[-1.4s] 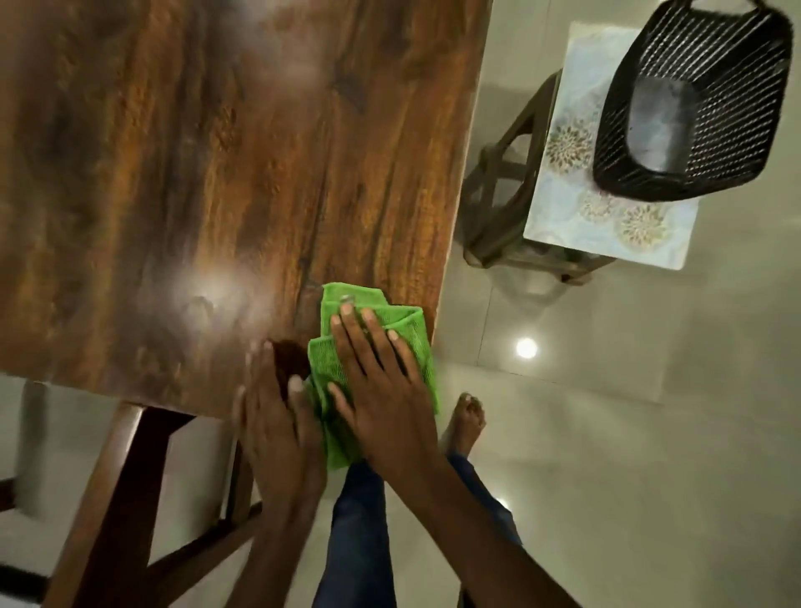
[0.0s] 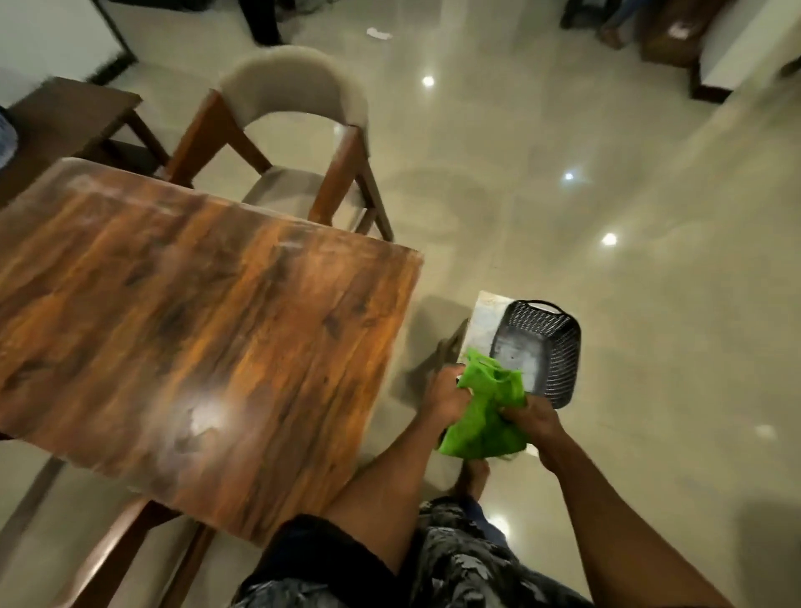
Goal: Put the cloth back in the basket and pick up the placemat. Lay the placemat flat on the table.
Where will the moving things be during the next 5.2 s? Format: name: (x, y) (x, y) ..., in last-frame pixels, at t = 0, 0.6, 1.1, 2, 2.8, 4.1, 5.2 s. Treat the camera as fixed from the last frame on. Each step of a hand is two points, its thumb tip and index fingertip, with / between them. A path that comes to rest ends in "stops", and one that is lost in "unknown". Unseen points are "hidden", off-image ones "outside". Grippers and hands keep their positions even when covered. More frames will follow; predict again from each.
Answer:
green cloth: (483, 407) (535, 371) (525, 359) stops
black plastic basket: (536, 351) (536, 351) (536, 351) (535, 345) (536, 348) (597, 391) (521, 336)
white floral placemat: (486, 341) (486, 341) (486, 341) (486, 341) (486, 341) (509, 323) (408, 259)
left hand: (464, 398)/(471, 386) (520, 367)/(521, 360) (509, 362)/(512, 352) (487, 356)/(486, 346) (495, 352)/(494, 352) (475, 346)/(476, 342) (386, 316)/(366, 310)
right hand: (505, 420)/(501, 408) (558, 372)/(555, 378) (542, 366)/(543, 362) (573, 376)/(582, 357) (576, 376)/(572, 377) (624, 420)/(624, 422) (540, 334)/(556, 332)

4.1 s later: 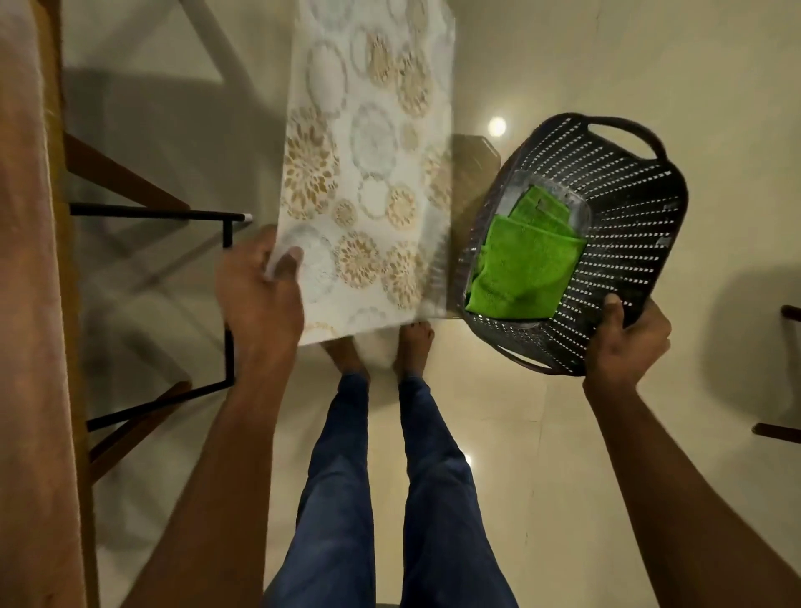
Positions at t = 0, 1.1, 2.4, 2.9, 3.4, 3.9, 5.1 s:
black plastic basket: (569, 244) (379, 202) hidden hidden hidden hidden hidden
white floral placemat: (372, 157) outside outside outside outside outside outside
left hand: (293, 247)/(300, 233) outside outside outside outside outside outside
right hand: (616, 300)/(614, 299) (419, 203)/(470, 172) outside outside outside outside outside

